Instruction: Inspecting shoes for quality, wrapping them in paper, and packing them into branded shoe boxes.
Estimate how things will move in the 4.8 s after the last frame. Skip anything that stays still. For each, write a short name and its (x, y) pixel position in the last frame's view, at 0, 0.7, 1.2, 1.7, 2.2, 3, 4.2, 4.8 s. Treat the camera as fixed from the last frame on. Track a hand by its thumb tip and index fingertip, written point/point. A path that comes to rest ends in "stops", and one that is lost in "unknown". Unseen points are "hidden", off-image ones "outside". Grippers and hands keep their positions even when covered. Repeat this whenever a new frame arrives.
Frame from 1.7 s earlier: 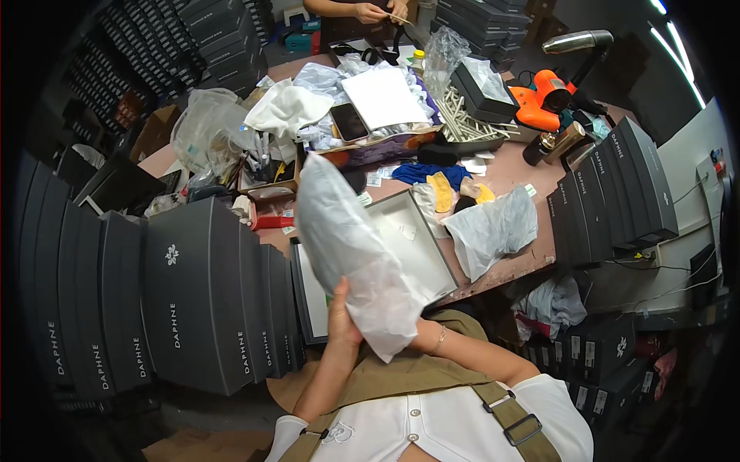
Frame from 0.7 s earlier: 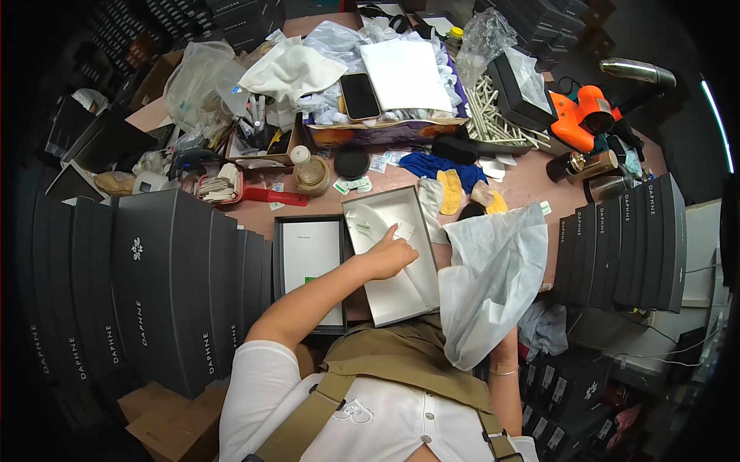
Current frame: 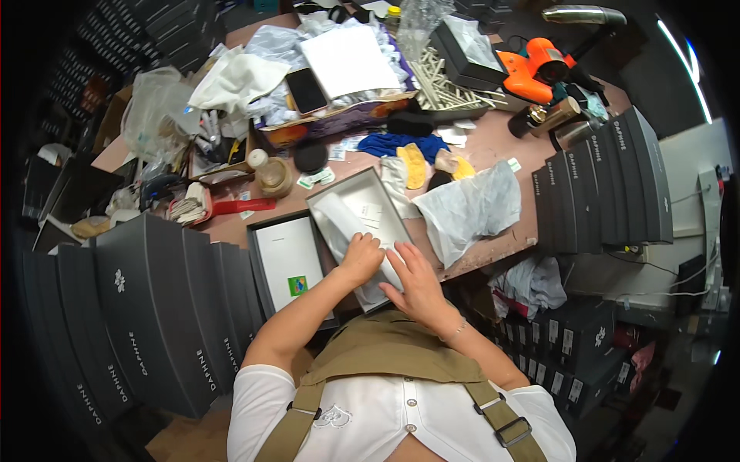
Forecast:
shoe wrapped in white bag: (472, 208) (496, 206) (470, 255) (448, 250) (479, 249) (343, 222) (353, 223) (363, 228)
grey DAPHNE shoe box lid: (289, 268) (289, 268) (289, 268) (289, 268) (289, 268) (289, 268) (289, 268) (313, 277)
white tissue paper sheet: (345, 222) (349, 223) (358, 215) (358, 215) (358, 215) hidden hidden hidden
left hand: (374, 258)/(379, 251) (399, 241)/(399, 228) (441, 246)/(468, 254) (423, 216)/(414, 184) (430, 231)/(422, 218) (376, 267)/(371, 252) (374, 278)/(372, 262) (320, 332)/(322, 316)
right hand: (384, 287)/(391, 258) (482, 203)/(481, 197) (443, 338)/(424, 332) (492, 296)/(489, 246) (514, 276)/(487, 247) (361, 216)/(367, 181) (355, 224)/(343, 205) (375, 242)/(377, 215)

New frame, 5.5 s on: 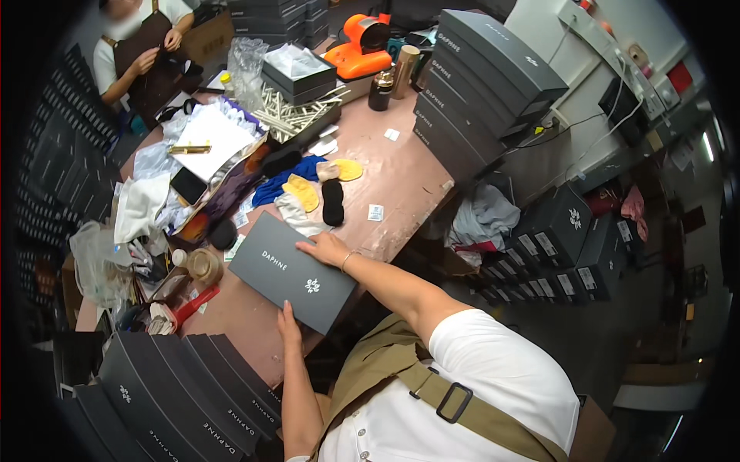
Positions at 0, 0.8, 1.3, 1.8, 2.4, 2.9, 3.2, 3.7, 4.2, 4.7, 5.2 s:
grey shoe box base: (296, 277) (523, 60) (517, 39) stops
grey DAPHNE shoe box lid: (291, 270) (522, 27) stops
grey shoe box base: (178, 402) (178, 402) (178, 402) (178, 402) (178, 402) (178, 402) (183, 407) (220, 378) (304, 293) (263, 314) (263, 314)
grey DAPHNE shoe box lid: (139, 410) (139, 410) (139, 410) (139, 410) (139, 410) (139, 410) (153, 410) (219, 360) (310, 281) (271, 347) (261, 348)
left hand: (283, 306)/(288, 304) (527, 51)/(496, 45) (383, 219)/(374, 202) (405, 217)/(396, 198) (541, 149)/(501, 121) (236, 385)/(203, 381) outside (250, 433)/(221, 431) (295, 319)/(305, 315) (261, 341)/(226, 332) (316, 281)/(298, 265)
right hand: (298, 246)/(310, 243) (584, 58)/(566, 44) (552, 139)/(564, 126) (565, 83)/(556, 79) (546, 106)/(533, 101) (403, 190)/(401, 172) (233, 393)/(206, 362) (255, 364)/(231, 326) (331, 260)/(339, 265) (313, 372)/(303, 358) (311, 272)/(297, 252)

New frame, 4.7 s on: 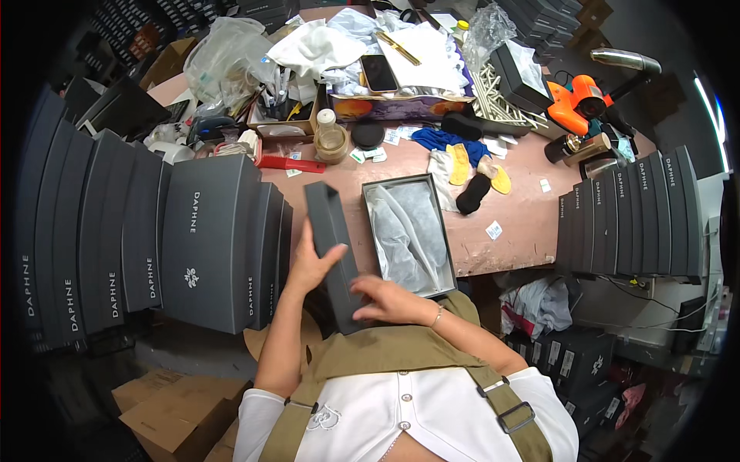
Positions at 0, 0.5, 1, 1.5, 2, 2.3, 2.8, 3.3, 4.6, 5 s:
black heeled loafer: (419, 225) (413, 220) (436, 220) (358, 238) (393, 261) (447, 222) (378, 251) (367, 281) (401, 355) (446, 375)
white translucent shoe bag: (419, 225) (413, 217) (434, 221) (363, 229) (372, 275) (348, 250) (325, 226) stops
left hand: (342, 246)/(310, 212) (420, 240)/(419, 216) (410, 255)/(402, 227) (335, 252)/(366, 237) (352, 286)/(358, 268) (281, 261)/(289, 259) (315, 239)/(339, 223) (329, 242)/(358, 240) (360, 308)/(389, 305) (408, 331)/(432, 337)
right hand: (359, 308)/(360, 289) (415, 228)/(418, 204) (459, 217)/(461, 191) (387, 250)/(400, 252) (416, 264)/(410, 226) (488, 224)/(487, 214) (422, 270)/(415, 261) (370, 289)/(376, 276) (391, 332)/(390, 327) (447, 353)/(441, 349)

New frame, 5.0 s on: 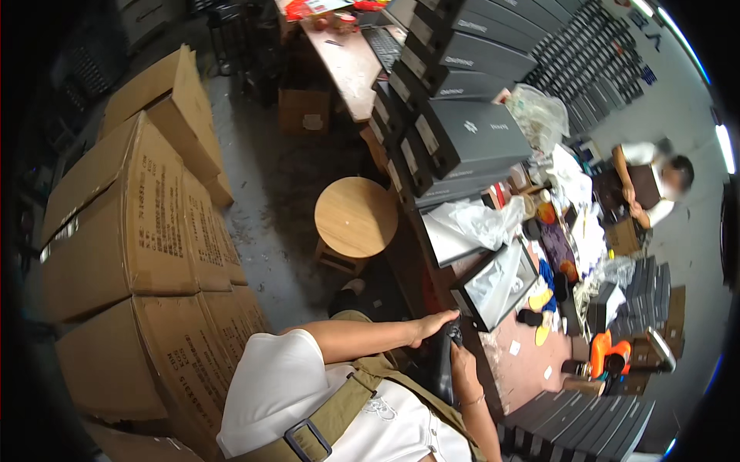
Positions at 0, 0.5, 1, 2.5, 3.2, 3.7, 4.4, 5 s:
black heeled loafer: (445, 358) (393, 343) (397, 315) (407, 313) (360, 359) (321, 340) (317, 315) (332, 298)
cardboard toe insert: hidden hidden (405, 340) (354, 289) (354, 289) (354, 289) (352, 297) (476, 261)
left hand: (455, 310)/(455, 333) (414, 287)/(418, 310) (418, 263)/(423, 285) (407, 285)/(413, 286) (339, 330)/(351, 339) (300, 321)/(314, 324) (302, 302)/(317, 305) (314, 259)/(344, 261)
right hand: (448, 354)/(446, 348) (405, 325)/(405, 324) (436, 345)/(445, 335) (408, 333)/(407, 330) (351, 350)/(346, 363) (361, 311)/(365, 313) (354, 302)/(358, 302) (471, 289)/(475, 275)

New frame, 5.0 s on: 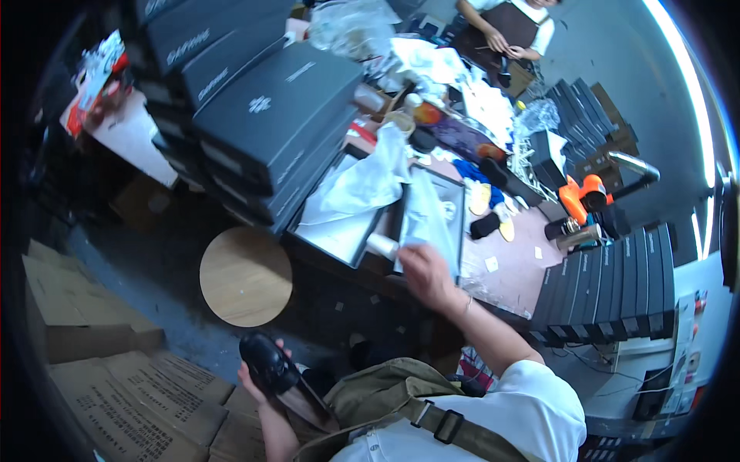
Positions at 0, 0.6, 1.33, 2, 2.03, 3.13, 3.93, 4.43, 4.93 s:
black heeled loafer: (283, 381) (386, 294) (481, 228) (518, 230) (520, 230) (518, 186) (514, 193) (487, 201) (388, 184)
cardboard toe insert: (384, 246) hidden hidden hidden hidden hidden hidden hidden (434, 233)
left hand: (238, 363)/(264, 338) (357, 298)/(358, 257) (475, 217)/(478, 192) (527, 240)/(516, 199) (529, 240)/(525, 199) (473, 273)/(488, 256) (477, 233)/(486, 210) (455, 221)/(462, 189) (395, 119)/(401, 130)
right hand: (403, 270)/(396, 255) (446, 311)/(411, 302) (525, 256)/(478, 223) (541, 240)/(500, 218) (539, 242)/(498, 219) (519, 313)/(446, 265) (506, 262)/(447, 240) (503, 271)/(424, 237) (447, 249)/(430, 241)

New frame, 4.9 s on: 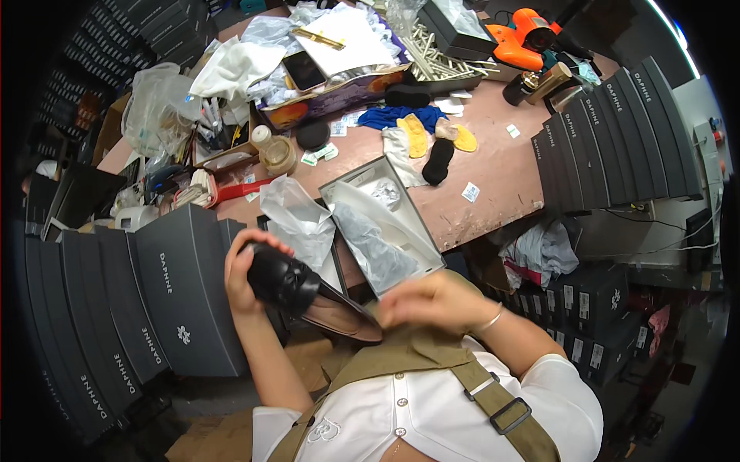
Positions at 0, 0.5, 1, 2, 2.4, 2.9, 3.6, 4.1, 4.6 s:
black heeled loafer: (306, 295) (350, 287) (355, 285) (357, 282) (368, 277) (366, 280) (266, 223) stops
shoe wrapped in white bag: (372, 243) (372, 243) (372, 243) (372, 243) (372, 243) (372, 243) (361, 239) (335, 235) (345, 278)
cardboard toe insert: (376, 312) (396, 233) hidden hidden hidden hidden hidden hidden hidden
crumpled white paper wad: (386, 193) (386, 193) (386, 193) (386, 201) (359, 260) (362, 284) hidden hidden hidden
left hand: (251, 254)/(267, 240) (311, 266)/(346, 256) (316, 270)/(353, 260) (349, 277)/(343, 266) (363, 277)/(345, 255) (371, 292)/(340, 260) (317, 255)/(296, 236) (274, 241)/(298, 223) (245, 263)/(284, 240)
right hand: (398, 316)/(381, 305) (404, 237)/(403, 229) (362, 297)/(352, 287) (393, 211)/(391, 192) (375, 278)/(369, 271) (373, 275)/(360, 228) (377, 264)/(380, 247) (338, 310)/(329, 303) (390, 308)/(369, 270)

